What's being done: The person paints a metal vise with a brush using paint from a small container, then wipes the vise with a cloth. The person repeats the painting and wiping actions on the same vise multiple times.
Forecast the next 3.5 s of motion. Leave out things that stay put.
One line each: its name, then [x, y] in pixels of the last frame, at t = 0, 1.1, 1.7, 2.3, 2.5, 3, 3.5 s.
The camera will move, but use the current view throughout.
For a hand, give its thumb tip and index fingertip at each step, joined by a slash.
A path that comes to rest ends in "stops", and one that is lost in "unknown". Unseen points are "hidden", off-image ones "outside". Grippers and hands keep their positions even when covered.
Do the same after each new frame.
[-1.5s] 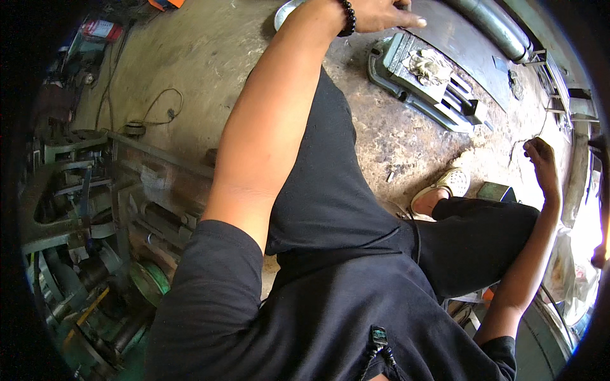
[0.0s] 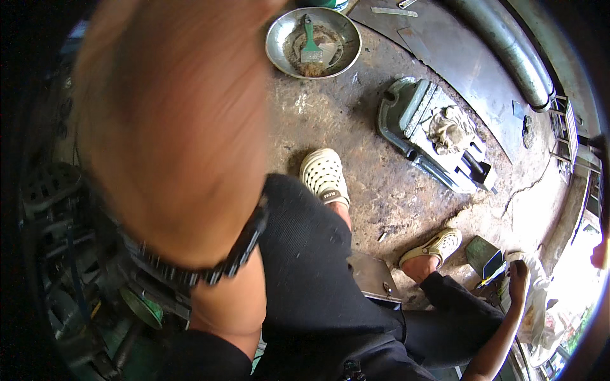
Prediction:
right hand: [513, 262]/[511, 268] [517, 262]/[517, 256] [517, 256]/[524, 241] [512, 274]/[523, 256] [512, 277]/[523, 260] [509, 290]/[523, 271] [507, 288]/[522, 267]

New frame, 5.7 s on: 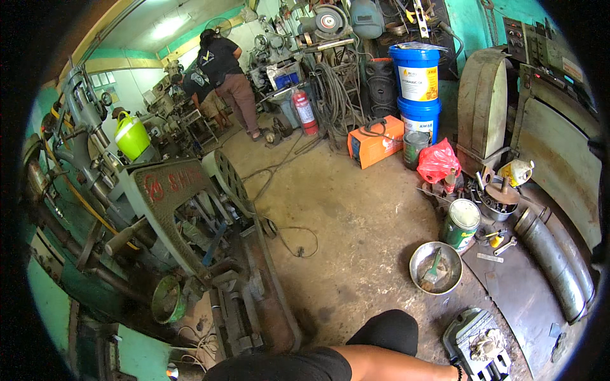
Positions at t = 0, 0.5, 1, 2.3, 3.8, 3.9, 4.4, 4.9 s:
left hand: outside/[457, 380] outside outside [508, 334]/[508, 327] [506, 346]/[508, 338] [506, 347]/[508, 340] stops

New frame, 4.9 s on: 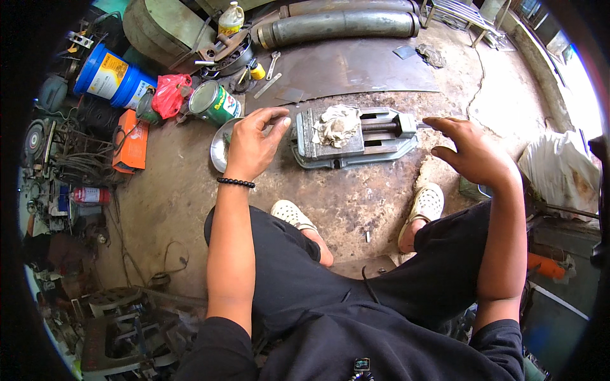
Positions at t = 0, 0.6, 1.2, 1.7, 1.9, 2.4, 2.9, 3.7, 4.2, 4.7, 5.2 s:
left hand: [287, 122]/[284, 115] [286, 121]/[283, 112] [195, 118]/[197, 111] [166, 138]/[173, 122] [170, 136]/[172, 122] [262, 135]/[265, 127] [291, 137]/[297, 130] [293, 137]/[299, 132] [292, 136]/[298, 132] [290, 135]/[297, 129] [291, 139]/[299, 133]
right hand: [439, 151]/[429, 120] [439, 154]/[428, 123] [437, 172]/[425, 145] [363, 133]/[366, 119] [335, 117]/[340, 102] [332, 120]/[336, 105] stops

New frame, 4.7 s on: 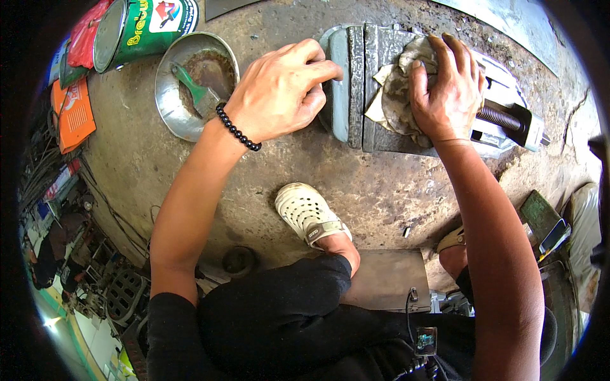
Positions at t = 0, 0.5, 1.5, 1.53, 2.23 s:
left hand: [312, 86]/[334, 74] [314, 91]/[336, 79] [273, 65]/[275, 57] [267, 72]/[266, 61] [260, 210]/[253, 207]

